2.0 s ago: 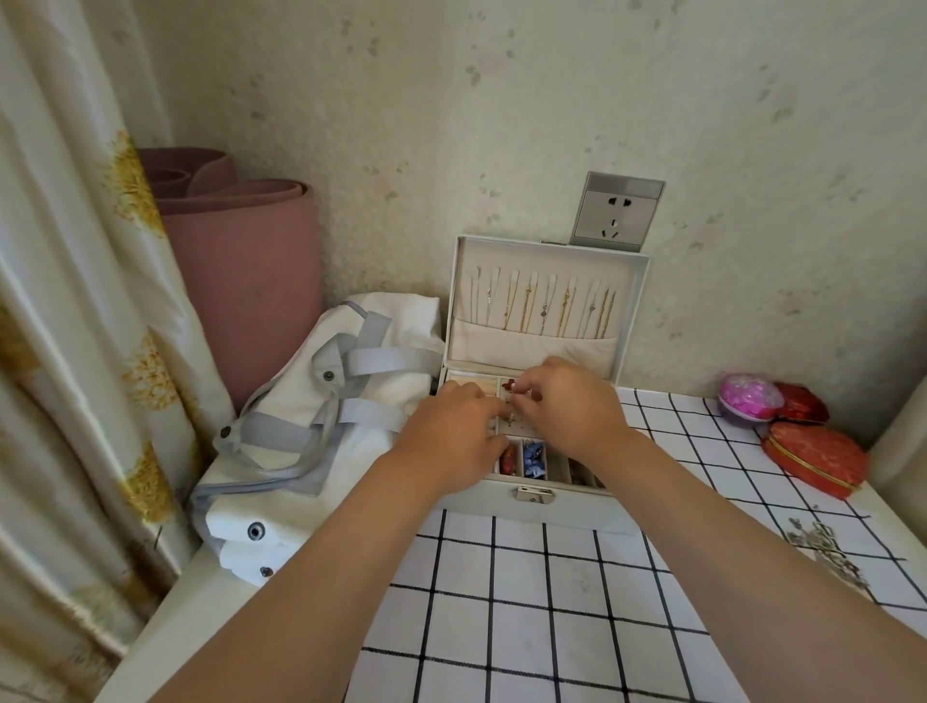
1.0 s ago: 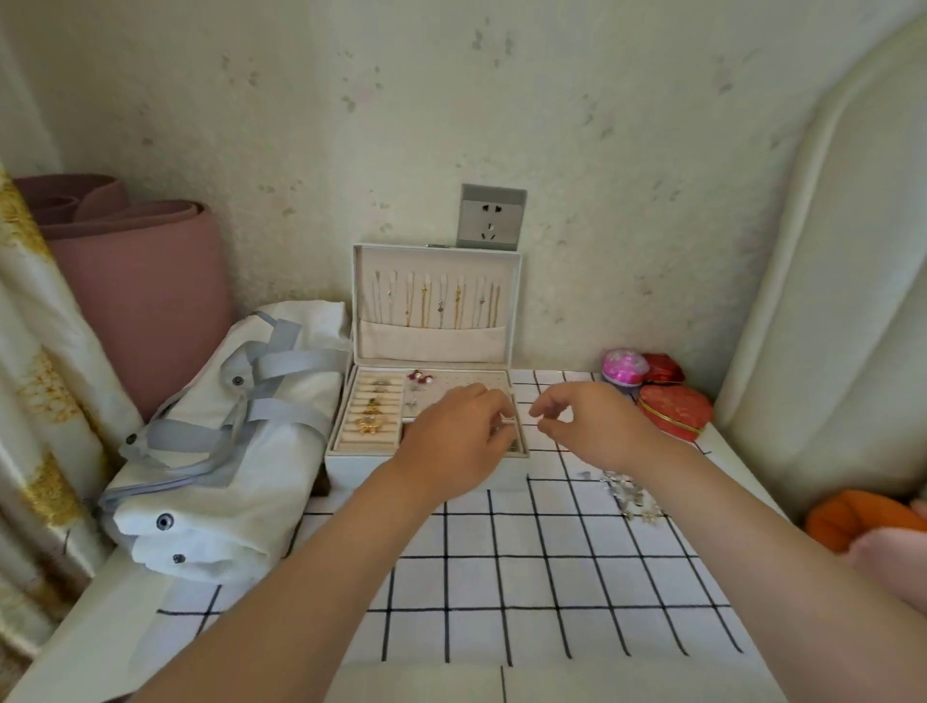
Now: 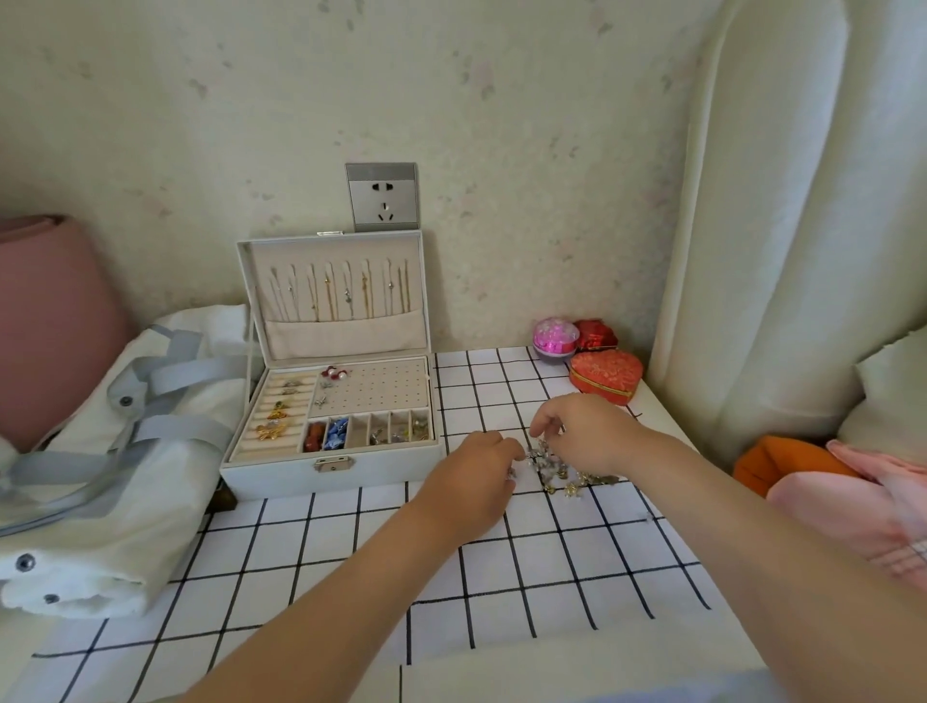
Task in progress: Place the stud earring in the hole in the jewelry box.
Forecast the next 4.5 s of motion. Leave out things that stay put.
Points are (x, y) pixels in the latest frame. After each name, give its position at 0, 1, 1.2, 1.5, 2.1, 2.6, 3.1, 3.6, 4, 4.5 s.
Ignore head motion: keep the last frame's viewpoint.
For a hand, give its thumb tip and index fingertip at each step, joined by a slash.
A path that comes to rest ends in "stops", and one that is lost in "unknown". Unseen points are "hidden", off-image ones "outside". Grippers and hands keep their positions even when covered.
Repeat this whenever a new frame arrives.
silver sparkly stud earring: hidden (520, 429) (516, 429) (510, 440) (506, 428) (405, 393) (301, 381) (290, 389) (297, 384) (289, 348)
left hand: (510, 470)/(523, 447) (517, 426)/(525, 422) (511, 426)/(518, 420) (500, 433)/(513, 431) (492, 424)/(508, 425) (399, 391)/(415, 387) (296, 380)/(310, 380) (290, 391)/(293, 385) (297, 383)/(299, 375) (280, 346)/(287, 347)
right hand: (552, 436)/(529, 435) (519, 423)/(515, 431) (518, 428)/(513, 433) (547, 458)/(539, 459) (522, 417)/(521, 423) (442, 370)/(427, 363) (371, 379)/(356, 371) (353, 382)/(337, 383) (320, 373)/(306, 365) (294, 349)/(292, 342)

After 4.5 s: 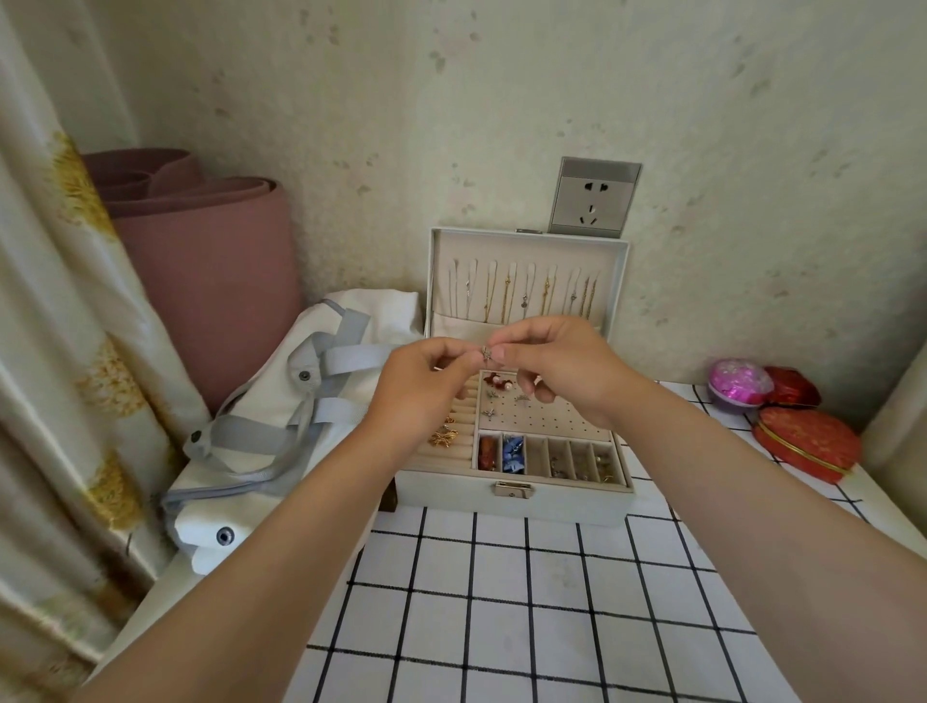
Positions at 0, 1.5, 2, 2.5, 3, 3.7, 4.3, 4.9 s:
silver sparkly stud earring: (487, 354) (514, 383) (508, 386) (499, 369) (494, 367) (495, 411) (496, 419) (500, 420)
left hand: (479, 350)/(485, 352) (501, 414)/(498, 382) (494, 405)/(505, 386) (496, 370)/(500, 359) (492, 368)/(490, 354) (482, 413)/(499, 411) (488, 414)/(501, 406) (545, 419)/(551, 400)
right hand: (492, 355)/(488, 347) (521, 377)/(510, 375) (514, 384)/(506, 387) (498, 362)/(497, 356) (500, 381)/(496, 358) (502, 418)/(498, 415) (504, 420)/(500, 419) (557, 418)/(550, 413)

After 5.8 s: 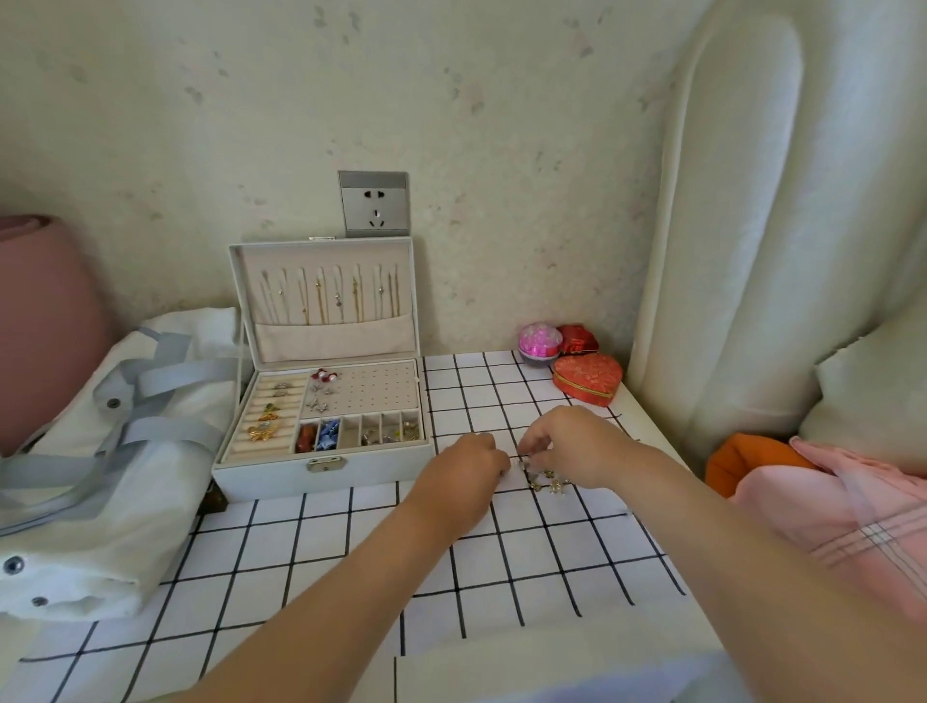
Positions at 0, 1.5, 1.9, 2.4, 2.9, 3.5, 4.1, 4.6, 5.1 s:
small silver stud earring: (524, 459) (458, 413) (384, 388) (322, 367) (294, 359) (332, 395) (332, 403) stops
small silver stud earring: (507, 465) (445, 418) (371, 387) (306, 371) (275, 365) (281, 377) (289, 375) (297, 366) (345, 395)
left hand: (487, 468)/(503, 469) (445, 419)/(451, 423) (376, 385)/(385, 379) (307, 370)/(312, 367) (274, 355)/(284, 362) (281, 370)/(287, 372) (283, 367)/(293, 372) (295, 360)/(306, 366) (324, 405)/(333, 387)
right hand: (531, 459)/(517, 451) (461, 415)/(446, 407) (380, 393)/(374, 395) (310, 377)/(299, 321) (292, 354)/(291, 343) (332, 391)/(335, 403) (346, 384)/(323, 379) (302, 376)/(300, 363) (352, 393)/(344, 394)

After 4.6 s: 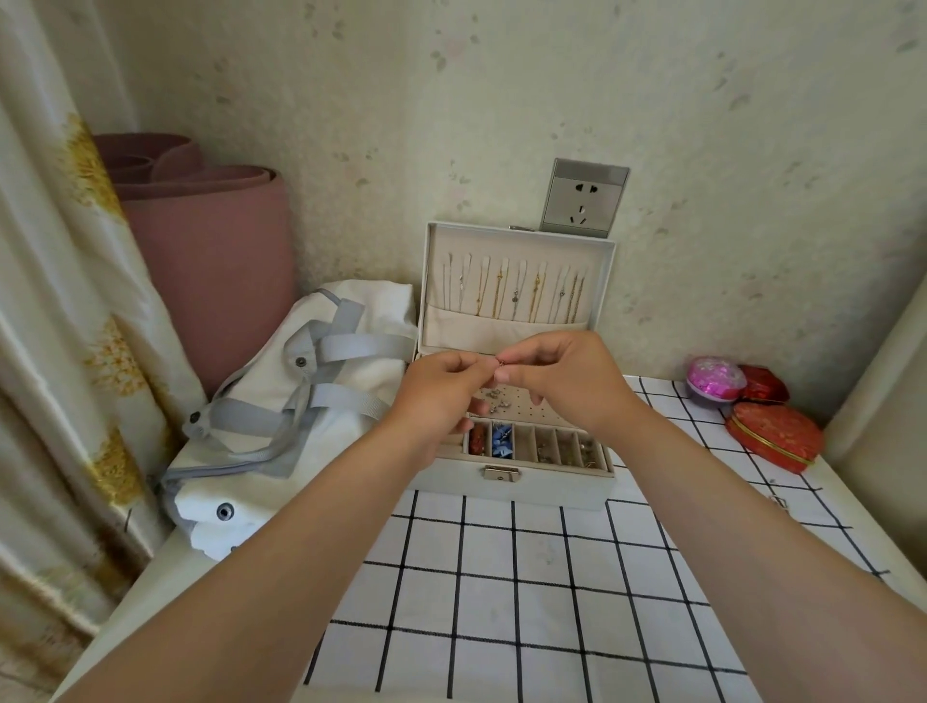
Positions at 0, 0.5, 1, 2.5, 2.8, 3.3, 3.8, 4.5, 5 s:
small silver stud earring: (495, 364) (521, 401) (512, 408) stops
small crystal stud earring: hidden hidden hidden hidden (711, 508) (705, 514) (680, 476) (588, 396) (502, 366)
small crystal stud earring: hidden hidden hidden hidden (689, 521) (686, 525) (640, 478) (568, 404) (494, 372)
left hand: (493, 357)/(500, 365) (501, 407)/(505, 389) (502, 409)/(508, 385) (707, 523)/(729, 504) (694, 517)/(710, 511) (694, 525)/(694, 516) (678, 534)/(685, 533) (572, 409)/(574, 406) (499, 371)/(506, 378)
right hand: (497, 376)/(497, 360) (527, 400)/(519, 400) (525, 408)/(515, 406) (743, 504)/(715, 493) (735, 508)/(698, 493) (719, 516)/(697, 513) (686, 477)/(676, 472) (584, 405)/(582, 392) (510, 368)/(497, 358)

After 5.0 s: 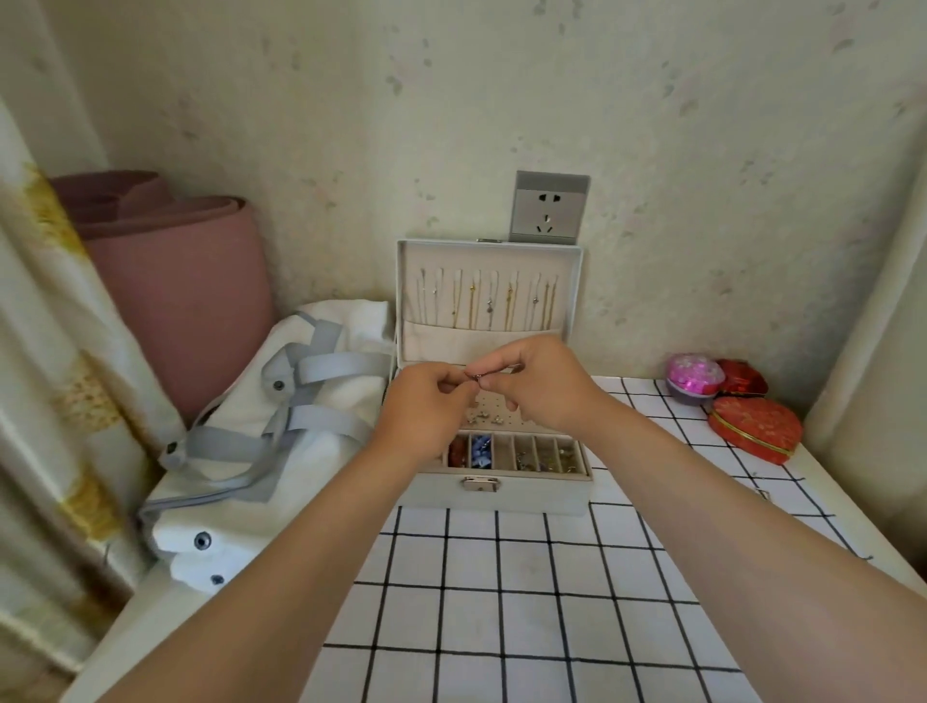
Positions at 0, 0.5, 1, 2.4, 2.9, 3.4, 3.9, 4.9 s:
small crystal stud earring: (477, 377) (483, 391) (481, 388) (487, 400) stops
small crystal stud earring: (469, 384) (451, 381) (460, 384) (491, 372) (499, 395) (495, 399) (493, 400) (508, 405)
left hand: (474, 382)/(481, 389) (451, 378)/(453, 379) (458, 386)/(461, 377) (468, 375)/(485, 369) (486, 406)/(491, 393) (487, 406)/(498, 388) (487, 404)/(494, 394) (655, 453)/(662, 426)
right hand: (485, 379)/(472, 369) (487, 385)/(481, 389) (487, 387)/(483, 394) (498, 379)/(498, 371) (503, 392)/(500, 393) (506, 403)/(497, 405) (497, 399)/(494, 401) (679, 463)/(664, 453)

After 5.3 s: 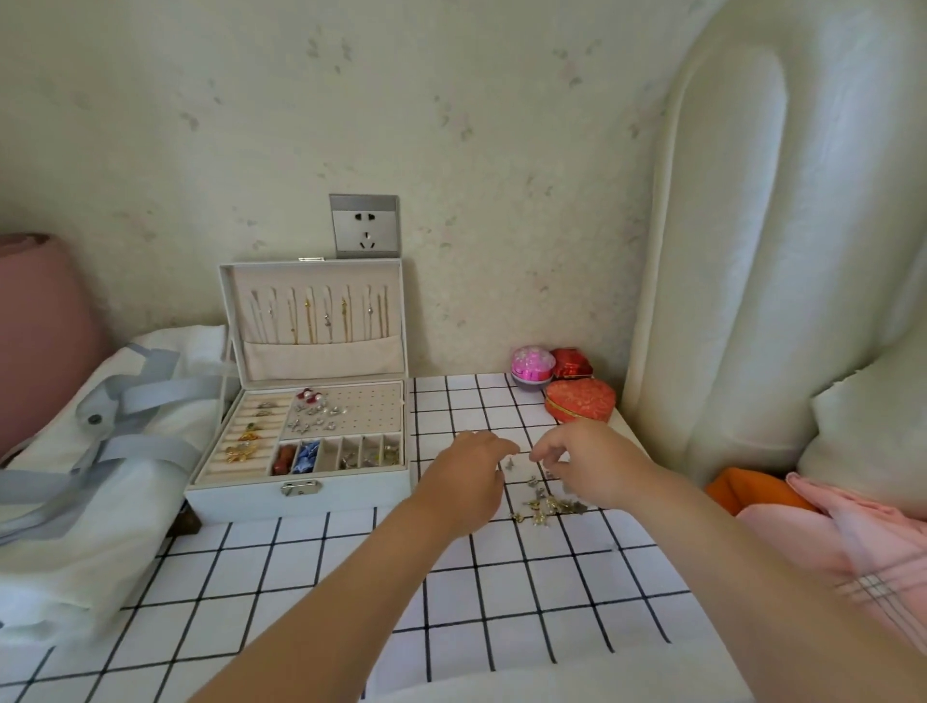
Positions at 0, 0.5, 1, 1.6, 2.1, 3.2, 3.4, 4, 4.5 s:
tiny silver stud earring: hidden (529, 482) (509, 443) (508, 453) (488, 443) (322, 411) (315, 403) (294, 399) (294, 395)
tiny pale stud earring: hidden hidden hidden hidden (510, 481) (371, 388) (347, 387) (304, 397) (309, 392)
left hand: (497, 463)/(521, 435) (482, 468)/(508, 449) (509, 453)/(518, 433) (512, 451)/(510, 457) (483, 445)/(493, 440) (318, 412)/(327, 408) (310, 403)/(316, 400) (295, 398)/(303, 392) (294, 395)/(307, 390)
right hand: (551, 460)/(529, 457) (535, 475)/(525, 479) (512, 444)/(511, 450) (539, 489)/(527, 485) (518, 477)/(508, 482) (370, 388)/(367, 393) (347, 377)/(346, 385) (308, 397)/(304, 398) (314, 394)/(307, 386)

